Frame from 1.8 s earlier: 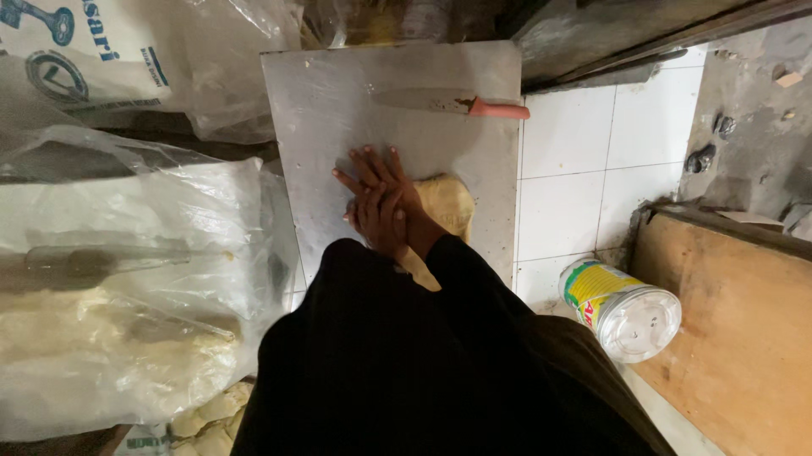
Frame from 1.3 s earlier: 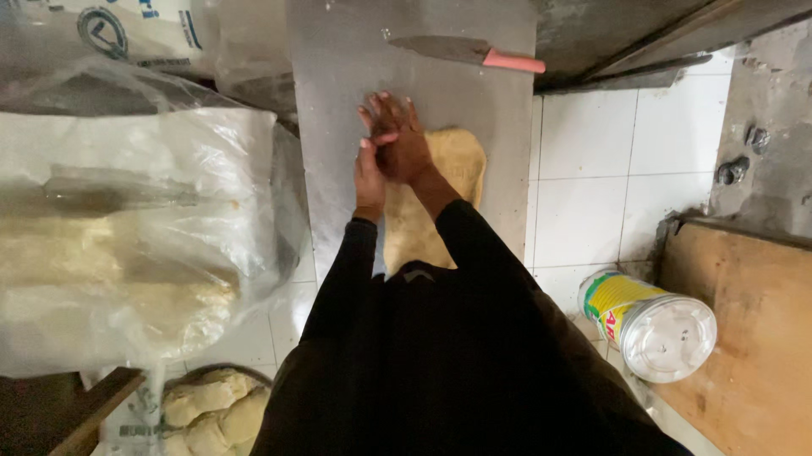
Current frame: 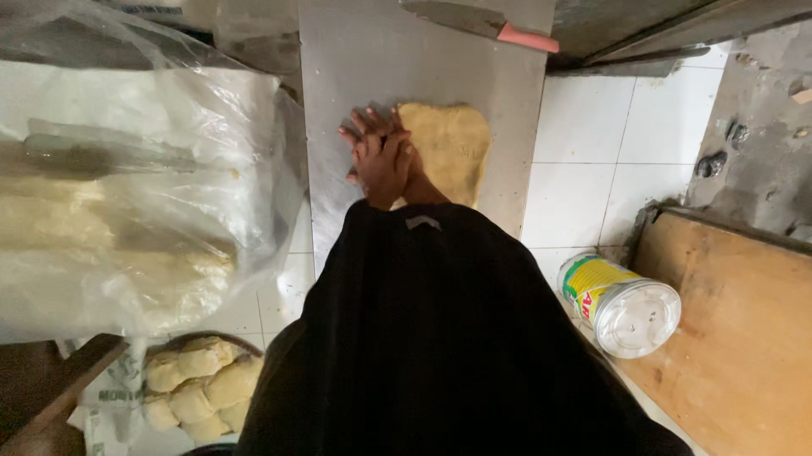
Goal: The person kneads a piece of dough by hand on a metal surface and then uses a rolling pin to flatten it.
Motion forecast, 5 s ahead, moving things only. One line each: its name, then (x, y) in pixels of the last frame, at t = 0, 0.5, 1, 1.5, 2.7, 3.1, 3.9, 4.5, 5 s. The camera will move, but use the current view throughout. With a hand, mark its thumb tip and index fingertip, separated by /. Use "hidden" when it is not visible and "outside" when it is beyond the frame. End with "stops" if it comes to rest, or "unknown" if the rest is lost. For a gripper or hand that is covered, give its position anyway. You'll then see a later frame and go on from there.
flat piece of dough: (439, 162) (427, 187) (429, 185) (434, 194) (432, 197) (430, 205) (427, 175) (430, 182) (430, 190)
left hand: (407, 156)/(404, 139) (392, 200)/(384, 184) (376, 194)/(352, 167) (418, 172)/(414, 163) (388, 117)/(393, 106) (418, 117)/(396, 96) (398, 102)/(388, 85) (413, 98)/(400, 73) (395, 94)/(380, 72)
right hand: (345, 186)/(338, 137) (346, 231)/(340, 186) (341, 223)/(333, 178) (359, 197)/(359, 152) (398, 140)/(402, 101) (438, 121)/(459, 93) (416, 102)/(428, 71) (463, 107)/(476, 85) (454, 97)/(466, 77)

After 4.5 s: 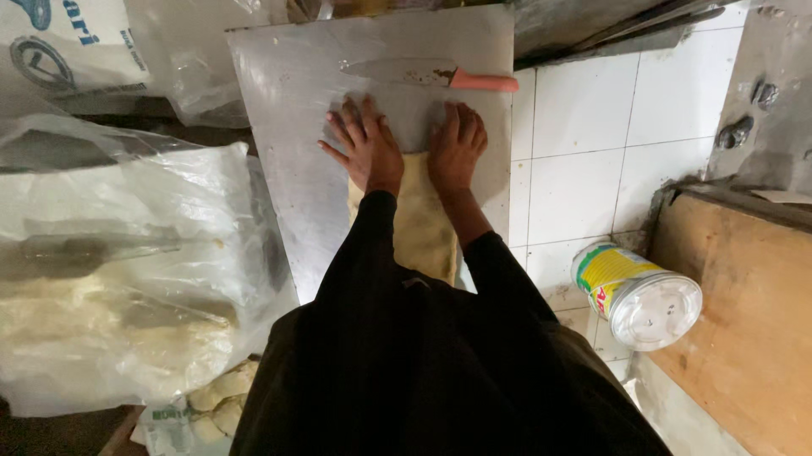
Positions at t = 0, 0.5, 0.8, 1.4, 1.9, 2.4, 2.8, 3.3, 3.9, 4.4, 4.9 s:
left hand: (381, 131)/(364, 106) (362, 130)/(343, 108) (362, 126)/(346, 105) (352, 159)/(332, 140) (358, 181)/(337, 164) (362, 177)/(346, 157) (378, 200)/(355, 182) (375, 195)/(359, 175) (373, 220)/(358, 201) (367, 216)/(347, 202) (374, 232)/(357, 217)
right hand: (435, 134)/(446, 111) (425, 124)/(435, 103) (424, 169)/(444, 144) (418, 165)/(436, 139) (366, 181)/(372, 150) (418, 191)/(438, 165) (416, 195)/(439, 164) (430, 204)/(455, 179) (436, 199)/(465, 176) (436, 228)/(458, 205) (433, 223)/(455, 201)

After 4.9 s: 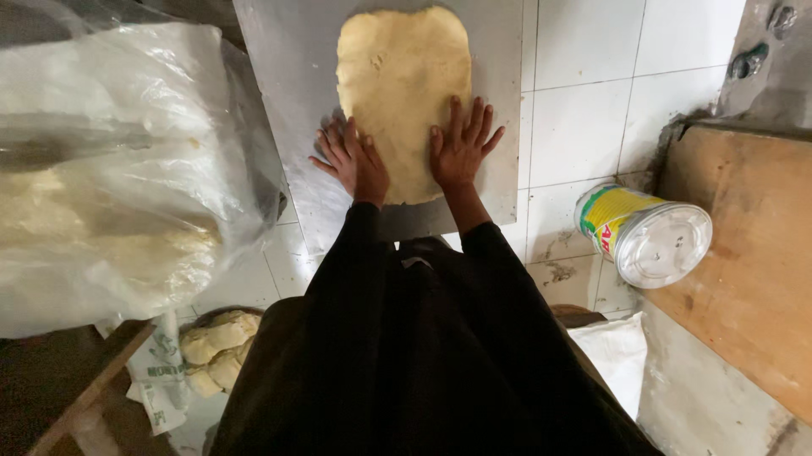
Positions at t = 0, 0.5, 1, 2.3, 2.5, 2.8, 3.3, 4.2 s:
flat piece of dough: (405, 105) (406, 103) (408, 82) (411, 127) stops
clear glass bottle (rolling pin): (61, 147) (61, 147) (61, 147) (61, 147) (61, 147) (61, 147) (61, 147) (40, 169)
left hand: (367, 135)/(348, 116) (415, 126)/(401, 96) (417, 125)/(405, 90) (292, 281)/(273, 274) (299, 264)/(280, 258) (294, 248)/(275, 240) (180, 179)/(166, 174) (151, 152)/(113, 130)
right hand: (434, 125)/(458, 96) (357, 150)/(349, 111) (361, 138)/(351, 108) (520, 220)/(523, 212) (470, 190)/(473, 175) (411, 173)/(415, 139) (411, 162)/(417, 126) (416, 173)/(436, 143)

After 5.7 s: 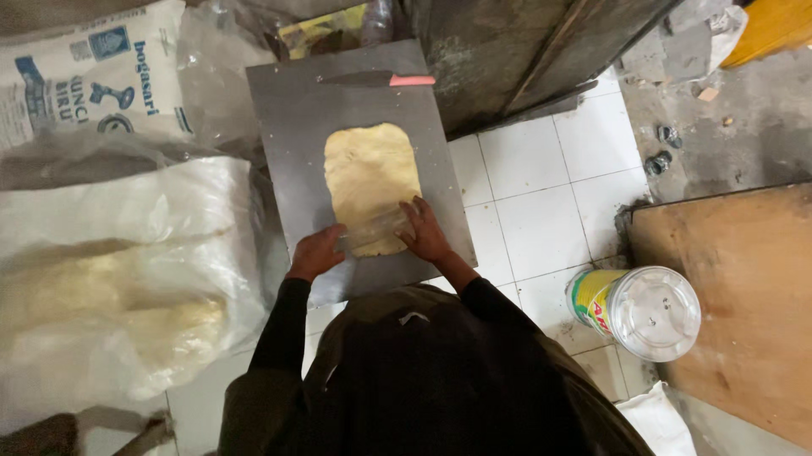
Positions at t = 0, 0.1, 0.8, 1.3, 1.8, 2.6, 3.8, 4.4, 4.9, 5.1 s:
clear glass bottle (rolling pin): (372, 231) (373, 227) (369, 224) (367, 205) (369, 204) (382, 249) (380, 239) (384, 247) (386, 240) (385, 233)
left hand: (342, 254)/(342, 228) (341, 247)/(340, 224) (353, 216)/(349, 210) (343, 182)/(340, 189) (362, 202)/(344, 201) (362, 252)/(350, 248) (346, 218)/(345, 227) (363, 246)/(357, 241) (359, 224)/(356, 227) (358, 214)/(355, 220)
right hand: (398, 232)/(404, 201) (397, 232)/(403, 202) (387, 197)/(389, 190) (382, 168)/(386, 169) (378, 191)/(393, 174) (399, 253)/(402, 233) (397, 209)/(405, 212) (401, 236)/(408, 221) (401, 216)/(405, 212) (398, 207)/(405, 205)

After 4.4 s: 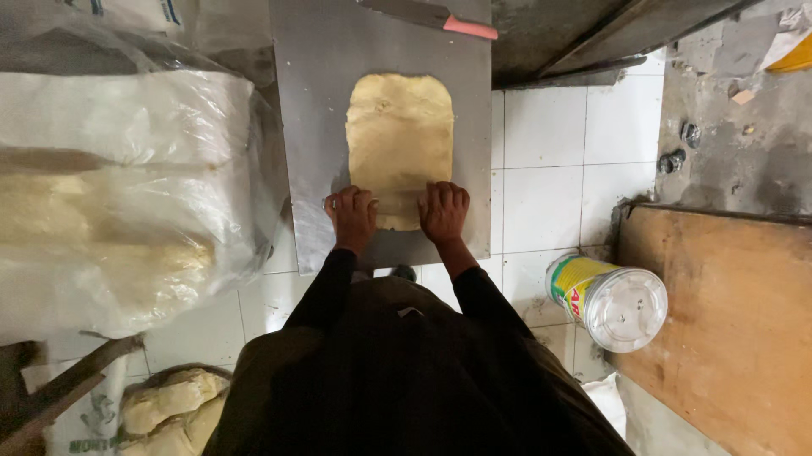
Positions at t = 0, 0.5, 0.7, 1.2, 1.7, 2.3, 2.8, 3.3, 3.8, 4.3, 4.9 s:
clear glass bottle (rolling pin): (395, 203) (398, 187) (397, 180) (395, 191) (398, 181) (398, 162) (398, 172) (400, 176) (400, 159) (395, 133) (402, 175)
left hand: (375, 201)/(369, 194) (374, 175)/(370, 177) (374, 162)/(369, 168) (367, 180)/(361, 177) (376, 172)/(370, 168) (374, 145)/(369, 150) (369, 162)/(363, 159) (376, 169)/(367, 162) (367, 137)/(365, 143) (358, 105)/(356, 117) (384, 174)/(372, 159)
right hand: (419, 199)/(430, 184) (423, 176)/(430, 172) (423, 164)/(430, 164) (424, 189)/(434, 174) (428, 170)/(435, 164) (430, 145)/(437, 147) (430, 168)/(439, 157) (428, 175)/(439, 154) (432, 145)/(439, 144) (425, 110)/(436, 115) (426, 182)/(443, 156)

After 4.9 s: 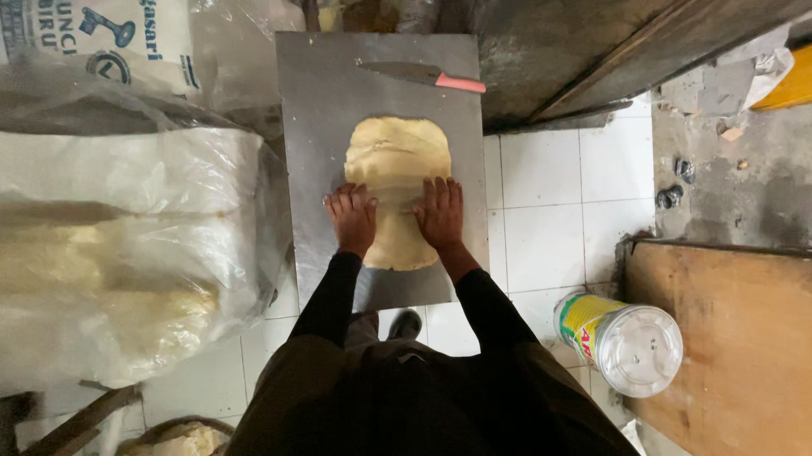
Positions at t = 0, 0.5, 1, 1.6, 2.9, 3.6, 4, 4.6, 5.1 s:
clear glass bottle (rolling pin): (391, 199) (390, 168) (387, 138) (390, 183) (393, 121) (396, 168) (392, 140) (399, 93) (393, 132)
left hand: (374, 199)/(363, 185) (366, 154)/(363, 157) (357, 110)/(354, 126) (375, 190)/(362, 176) (365, 90)/(363, 104) (372, 161)/(364, 154) (361, 112)/(359, 121) (366, 61)/(363, 79) (374, 118)/(369, 117)
right hand: (414, 205)/(428, 180) (414, 155)/(424, 155) (412, 113)/(425, 119) (410, 198)/(429, 169) (419, 97)/(432, 92) (412, 168)/(435, 144) (422, 120)/(430, 111) (426, 57)/(442, 51) (411, 132)/(435, 109)

